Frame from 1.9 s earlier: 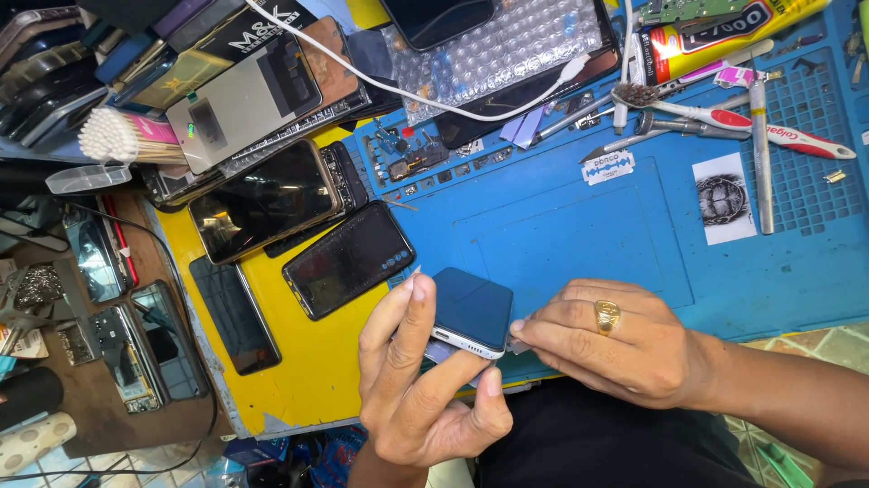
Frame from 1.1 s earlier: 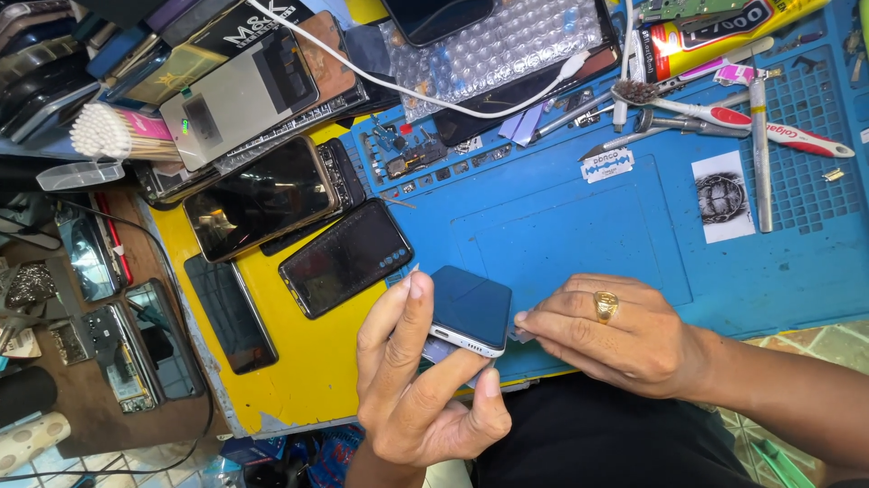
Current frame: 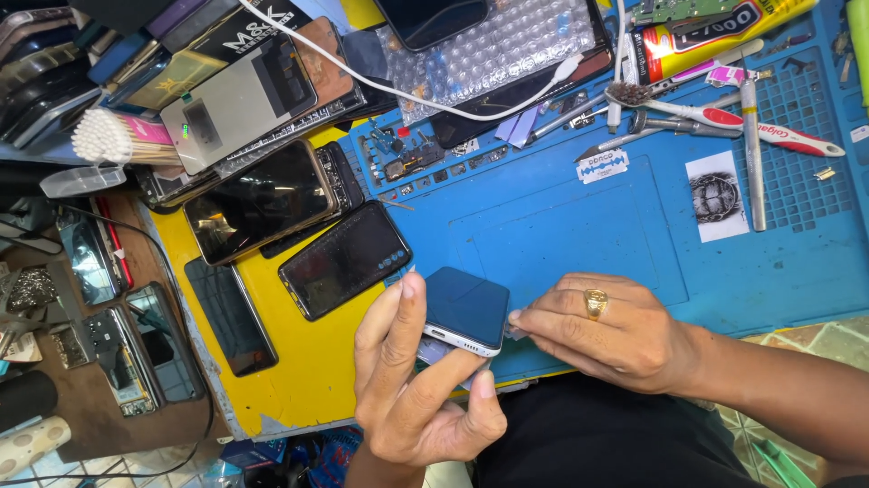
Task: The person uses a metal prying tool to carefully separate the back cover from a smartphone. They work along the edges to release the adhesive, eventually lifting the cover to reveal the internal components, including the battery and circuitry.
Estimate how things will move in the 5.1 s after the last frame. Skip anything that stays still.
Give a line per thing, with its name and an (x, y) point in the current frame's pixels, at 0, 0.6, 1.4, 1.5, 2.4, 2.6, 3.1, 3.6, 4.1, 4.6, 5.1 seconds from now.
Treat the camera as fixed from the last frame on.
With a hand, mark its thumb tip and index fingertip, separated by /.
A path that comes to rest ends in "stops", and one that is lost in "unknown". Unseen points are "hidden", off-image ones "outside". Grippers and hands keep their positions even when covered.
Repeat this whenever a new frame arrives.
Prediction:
left hand: (479, 372)/(480, 348) (479, 372)/(480, 348) (520, 354)/(481, 338) (505, 338)/(473, 341) (492, 352)/(478, 340) (490, 353)/(477, 341) stops

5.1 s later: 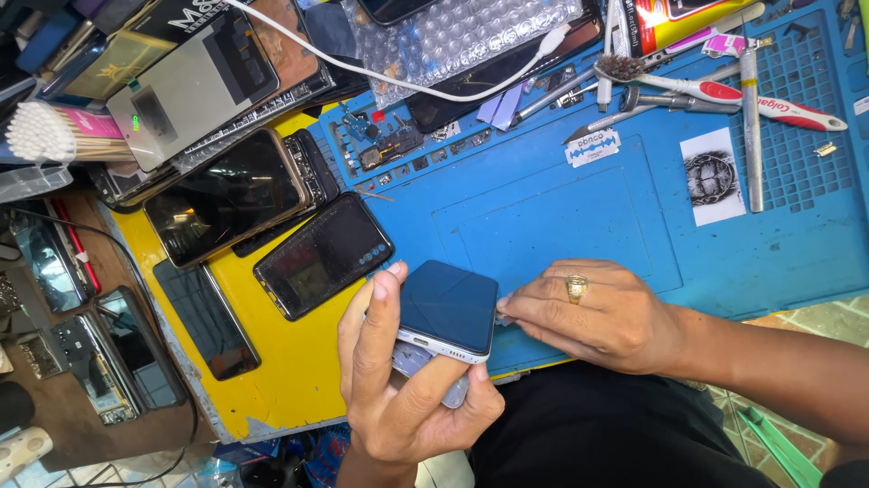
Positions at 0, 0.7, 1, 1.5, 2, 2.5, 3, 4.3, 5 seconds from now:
small thin metal prying blade: (502, 317) (505, 312) (502, 312) (503, 310) (502, 306) stops
left hand: (473, 364)/(463, 349) (470, 366)/(460, 353) (469, 366)/(460, 351) (470, 365)/(460, 350) (496, 343)/(454, 349) (491, 332)/(462, 340) (486, 342)/(460, 343) (483, 359)/(461, 349) (483, 360)/(460, 349)

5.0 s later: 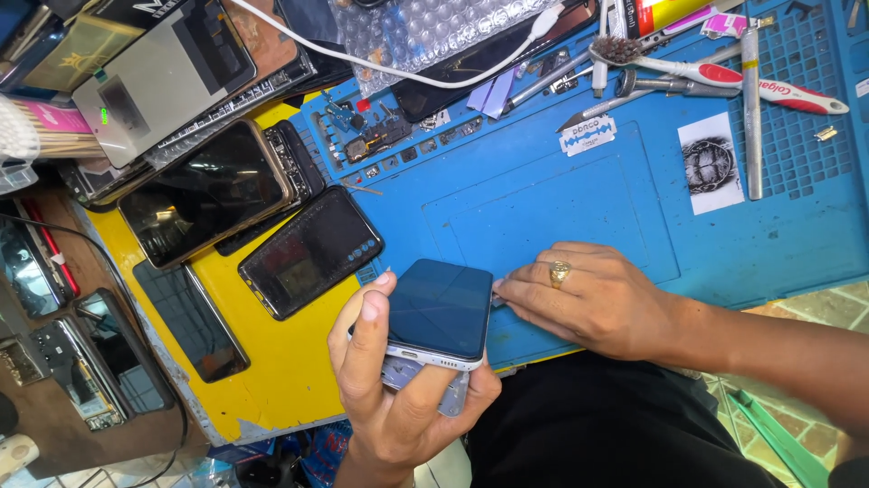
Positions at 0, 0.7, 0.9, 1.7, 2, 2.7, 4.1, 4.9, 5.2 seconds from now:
white Samsung smartphone with loose back cover: (437, 314) (438, 316) (439, 314) (439, 314) (439, 314) (441, 313) (404, 300) (445, 407) (460, 391)
small thin metal prying blade: (497, 297) (497, 296) (499, 293) (498, 294) (501, 293) (504, 284) (562, 255) (504, 311) (510, 310)
left hand: (477, 359)/(453, 349) (475, 359)/(453, 350) (475, 359)/(455, 348) (478, 361)/(455, 349) (480, 365)/(455, 351) (477, 359)/(452, 352) (428, 312)/(413, 309) (431, 460)/(451, 422) (489, 453)/(502, 423)
right hand: (505, 305)/(498, 287) (502, 303)/(498, 288) (508, 300)/(503, 285) (505, 300)/(505, 286) (515, 295)/(513, 283) (520, 292)/(516, 279) (568, 268)/(569, 257) (524, 318)/(518, 311) (514, 315)/(511, 308)

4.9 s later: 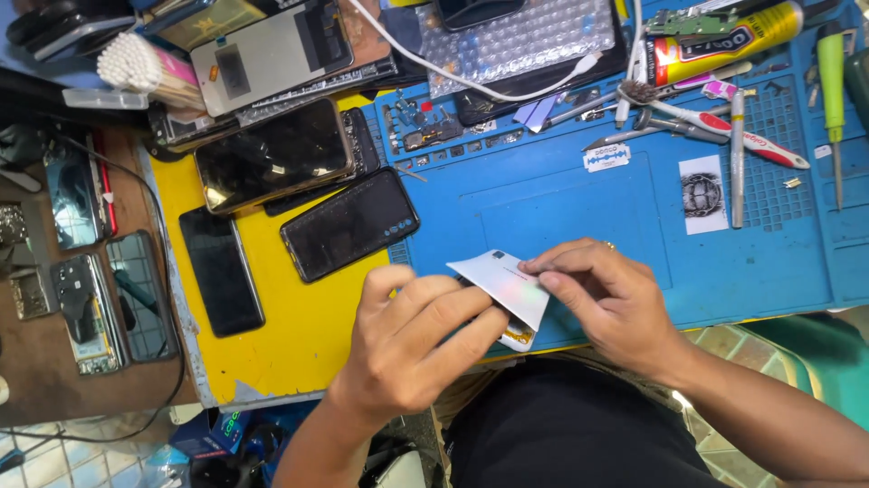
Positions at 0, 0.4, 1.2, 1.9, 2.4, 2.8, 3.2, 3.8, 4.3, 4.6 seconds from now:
white Samsung smartphone with loose back cover: (500, 293) (510, 288) (525, 263) (524, 269) (522, 273) (521, 275) (495, 306) (505, 288) (535, 264) (536, 262)
small thin metal prying blade: (531, 271) (537, 271) (566, 310) (564, 303) (564, 293) (562, 283) (584, 288) (571, 286) (573, 287) (566, 281)
left hand: (488, 323)/(498, 314) (530, 330)/(538, 322) (554, 305)/(542, 313) (552, 309)/(540, 321) (555, 309)/(539, 318) (554, 310)/(538, 322) (526, 363)/(513, 368) (537, 344)/(527, 333) (572, 292)/(563, 273) (571, 290)/(555, 281)
right hand: (547, 278)/(543, 272) (539, 276)/(538, 268) (573, 316)/(569, 295) (569, 309)/(569, 290) (568, 302)/(568, 285) (570, 295)/(570, 277) (583, 291)/(591, 283) (577, 290)/(578, 277) (579, 292)/(579, 273) (574, 290)/(574, 271)

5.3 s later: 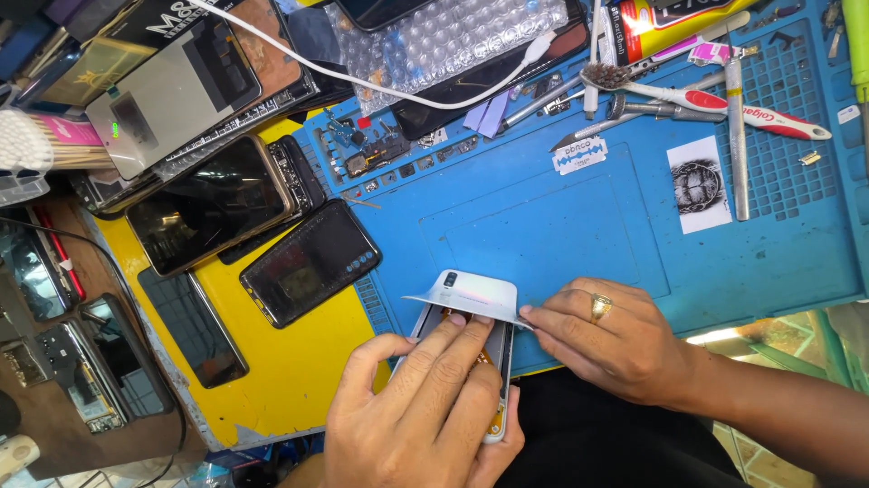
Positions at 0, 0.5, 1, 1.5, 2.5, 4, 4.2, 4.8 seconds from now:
right hand: (535, 328)/(528, 310) (536, 327)/(528, 306) (529, 320)/(526, 302) (530, 309)/(531, 295) (532, 320)/(529, 300) (533, 316)/(530, 300) stops

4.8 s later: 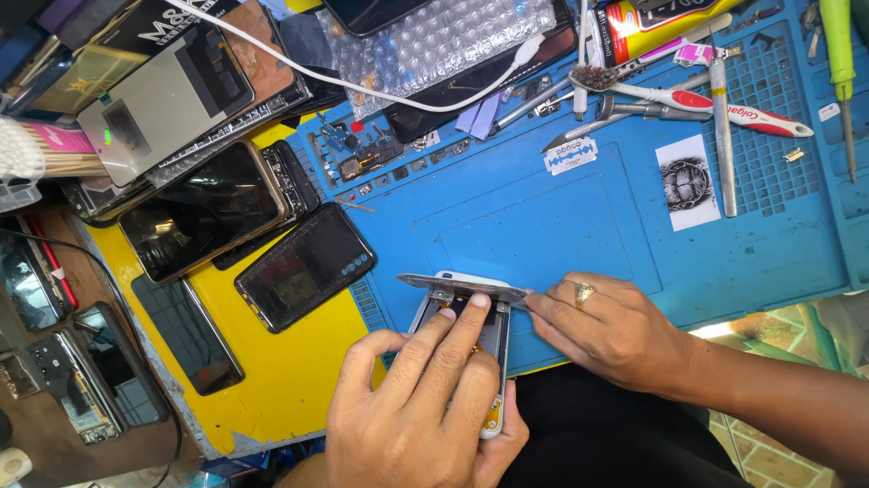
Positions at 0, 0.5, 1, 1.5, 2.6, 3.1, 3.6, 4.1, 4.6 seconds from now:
white Samsung smartphone with loose back cover: (458, 343) (457, 344) (456, 346) (456, 345) (361, 274) (345, 254) (365, 276) (399, 356) (374, 353)
left hand: (505, 383)/(482, 370) (505, 385)/(482, 368) (505, 385)/(482, 368) (505, 385)/(483, 369) (307, 274)/(336, 263) (249, 220)/(307, 197) (367, 268)/(356, 243) (421, 399)/(432, 371) (337, 370)/(381, 361)
right hand: (529, 312)/(525, 295) (528, 310)/(528, 295) (527, 311)/(525, 293) (523, 307)/(521, 290) (571, 266)/(570, 258) (569, 264)/(570, 255) (571, 262)/(572, 253) (577, 263)/(581, 254) (569, 265)/(576, 255)

